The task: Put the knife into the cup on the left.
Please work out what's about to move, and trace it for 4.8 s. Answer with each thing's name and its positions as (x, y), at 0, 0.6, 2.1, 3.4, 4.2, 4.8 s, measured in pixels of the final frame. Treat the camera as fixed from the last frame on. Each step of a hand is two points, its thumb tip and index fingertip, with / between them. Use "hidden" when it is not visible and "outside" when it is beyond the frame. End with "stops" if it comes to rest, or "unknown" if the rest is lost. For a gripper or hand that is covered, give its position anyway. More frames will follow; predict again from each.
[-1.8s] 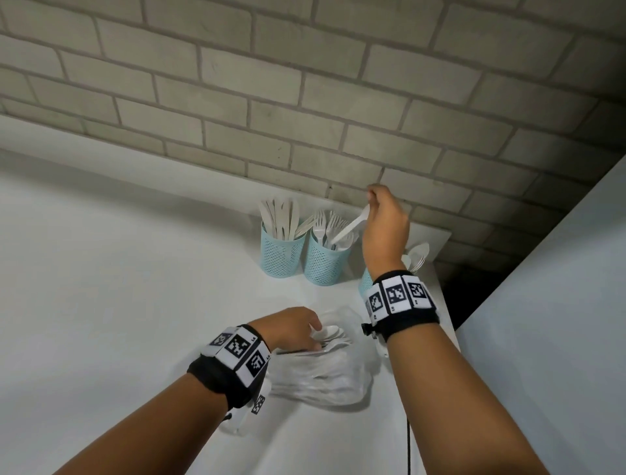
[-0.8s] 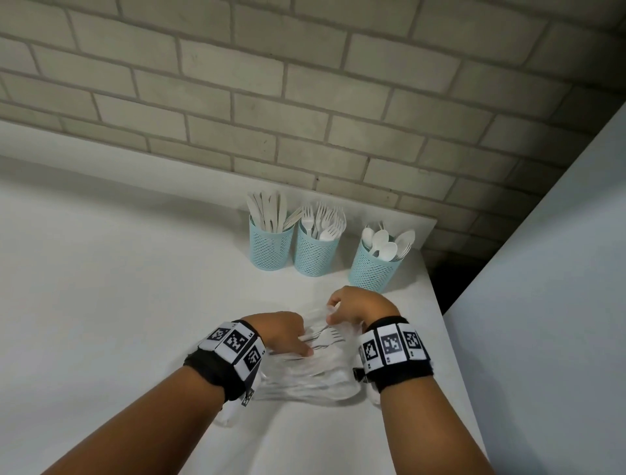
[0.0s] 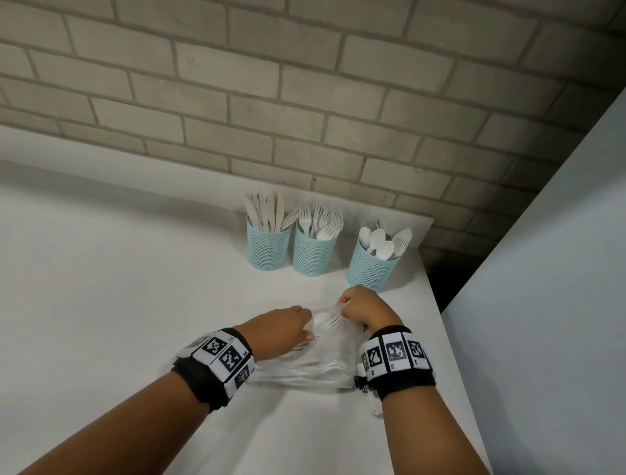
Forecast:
clear plastic cutlery bag: (313, 357) (306, 360) (311, 358) (324, 366) (315, 336) (312, 329)
pair of white plastic spoons: hidden (316, 311) (331, 277) (377, 236) hidden hidden
left hand: (313, 330)/(303, 325) (308, 315)/(294, 321) (333, 283)/(338, 295) (314, 363)/(316, 326) (312, 322)/(297, 308) (312, 309)/(298, 291)
right hand: (350, 307)/(340, 304) (344, 302)/(338, 303) (322, 258)/(329, 251) (374, 240)/(371, 239) (337, 299)/(331, 288) (339, 295)/(332, 273)

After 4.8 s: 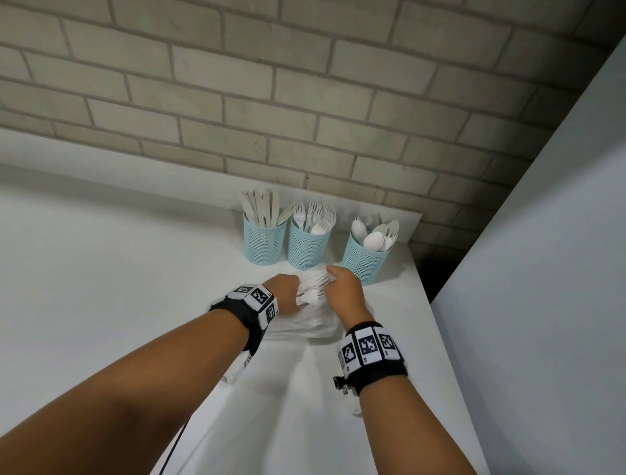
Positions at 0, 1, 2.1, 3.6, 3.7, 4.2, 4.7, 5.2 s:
small bunch of white plastic forks: (311, 288) (306, 283) (300, 267) (277, 248) (282, 249) (293, 261) (301, 266) (333, 194)
white plastic spoon: hidden (306, 276) hidden (270, 249) (275, 250) (284, 256) (287, 261) (286, 256)
left hand: (308, 299)/(294, 284) (311, 290)/(290, 300) (309, 254)/(317, 265) (277, 250)/(291, 243) (286, 250)/(297, 244) (299, 253)/(308, 257) (305, 248)/(315, 262) (294, 238)/(303, 249)
right hand: (334, 285)/(326, 266) (343, 277)/(333, 258) (316, 253)/(336, 234) (297, 197)/(292, 181) (307, 201)/(303, 184) (306, 228)/(318, 215) (302, 239)/(312, 226) (340, 179)/(353, 166)

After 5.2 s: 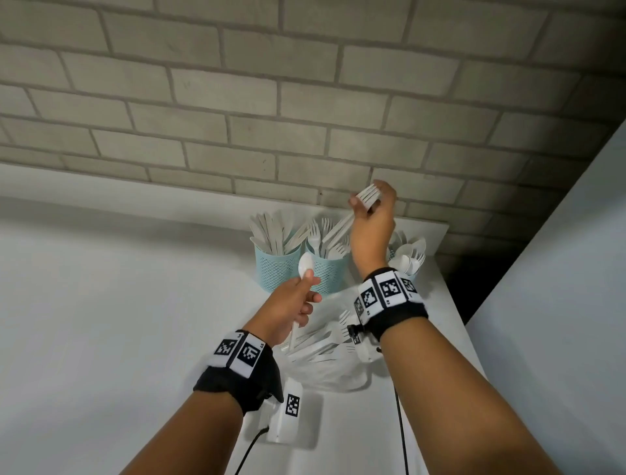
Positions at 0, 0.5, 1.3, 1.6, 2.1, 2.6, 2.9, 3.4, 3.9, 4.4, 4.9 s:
clear plastic cutlery bag: (325, 355) (325, 355) (325, 355) (325, 355) (325, 355) (334, 376) (324, 380) (321, 368) stops
small bunch of white plastic forks: (350, 215) (327, 243) hidden hidden hidden hidden hidden hidden hidden hidden hidden
white plastic spoon: (301, 289) (303, 285) (414, 235) (388, 253) hidden hidden hidden hidden hidden hidden hidden
bunch of white plastic forks: hidden hidden (340, 328) (338, 332) (335, 343) (326, 346) (324, 330) (310, 306) (314, 314) (312, 309) (287, 280)
white plastic knife: hidden hidden hidden hidden hidden hidden hidden hidden (321, 317) (325, 322) (333, 236)
left hand: (310, 268)/(320, 279) (307, 276)/(309, 267) (342, 349)/(323, 322) (334, 362)/(319, 332) (338, 366)/(317, 333) (325, 366)/(312, 348) (329, 353)/(309, 335) (326, 312)/(326, 317) (332, 298)/(350, 299) (326, 298)/(344, 300) (295, 269)/(310, 266)
right hand: (357, 199)/(371, 183) (331, 227)/(327, 225) (418, 216)/(432, 201) (391, 251)/(391, 238) (341, 309)/(336, 299) (341, 317)/(339, 305) (346, 294)/(343, 327) (366, 304)/(360, 315) (331, 272)/(351, 263) (335, 281)/(333, 280) (360, 193)/(359, 198)

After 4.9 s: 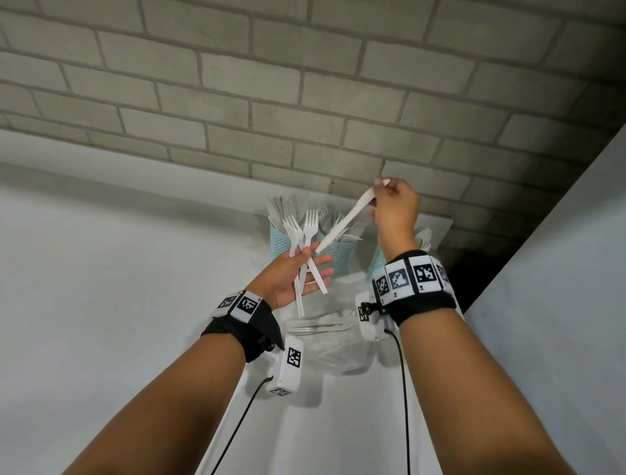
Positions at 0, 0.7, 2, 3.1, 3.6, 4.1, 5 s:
bunch of white plastic forks: (302, 257) (291, 253) (329, 292) (366, 200) (329, 226) hidden hidden
white plastic knife: (347, 218) (319, 199) hidden hidden hidden hidden hidden
left hand: (311, 247)/(324, 245) (296, 241)/(311, 241) (353, 285)/(353, 290) (321, 279)/(325, 295) (328, 340)/(325, 309) (337, 347)/(326, 312) (333, 329)/(321, 310)
right hand: (375, 180)/(375, 183) (315, 196)/(313, 191) (343, 230)/(328, 242) (400, 172)/(393, 173) (339, 218)/(331, 217) (344, 238)/(331, 245) (371, 302)/(358, 288)

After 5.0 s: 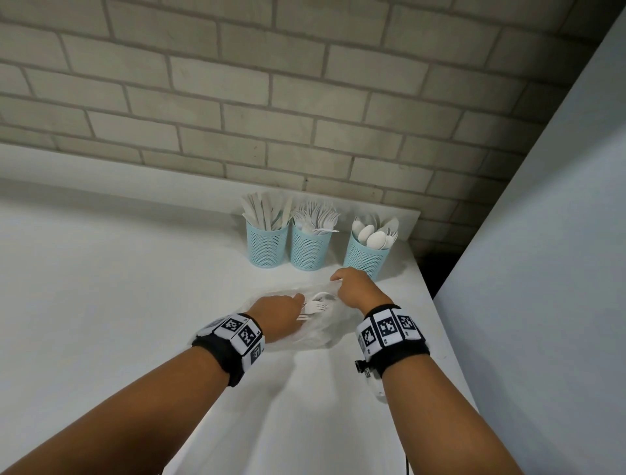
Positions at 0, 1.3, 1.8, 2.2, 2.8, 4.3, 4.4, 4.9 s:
clear plastic cutlery bag: (315, 321) (309, 321) (299, 321) stops
white plastic spoon: hidden (317, 277) (307, 279) (324, 272) (394, 183) hidden hidden hidden
white plastic knife: hidden hidden (301, 272) (293, 264) (288, 254) (318, 206) (313, 195) hidden
few white plastic forks: (313, 308) (298, 280) (291, 272) (284, 266) (279, 256) (264, 253) stops
left hand: (309, 316)/(298, 300) (303, 278)/(300, 293) (301, 262)/(311, 274) (293, 254)/(302, 266) (286, 243)/(297, 255) (271, 237)/(284, 238) (264, 236)/(278, 238) (263, 239)/(282, 240)
right hand: (344, 289)/(333, 277) (341, 286)/(337, 269) (313, 266)/(317, 239) (325, 249)/(325, 243) (409, 172)/(408, 173) (349, 179)/(344, 182) (344, 166)/(337, 168) (275, 200)/(274, 209)

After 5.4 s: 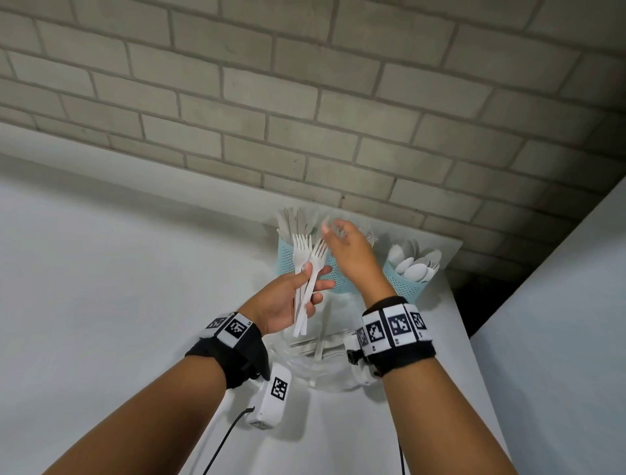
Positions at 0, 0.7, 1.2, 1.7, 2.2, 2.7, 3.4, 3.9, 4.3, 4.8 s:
clear plastic cutlery bag: (321, 355) (321, 355) (321, 355) (321, 355) (321, 355) (321, 355) (321, 355) (321, 355) (321, 355) (338, 361)
white plastic knife: (323, 333) (323, 333) (323, 333) (323, 333) (323, 333) (323, 333) (323, 333) (323, 333) (342, 321) hidden
few white plastic forks: (305, 281) (319, 292) (331, 267) (340, 274) (358, 277) (372, 249) (339, 247) hidden hidden hidden
left hand: (311, 262)/(332, 270) (321, 263)/(337, 274) (325, 266)/(324, 278) (346, 288)/(334, 260) (342, 279)/(351, 295) (324, 274)/(331, 302) (330, 353)/(315, 314) (328, 352)/(315, 314) (340, 344)/(323, 319) (333, 335)/(311, 327)
right hand: (324, 225)/(329, 219) (341, 242)/(332, 255) (340, 240)/(327, 257) (339, 258)/(336, 256) (369, 247)/(363, 250) (402, 221)/(400, 224) (352, 232)/(348, 234) (355, 237)/(346, 232) (352, 276)/(340, 273) (349, 311)/(345, 309)

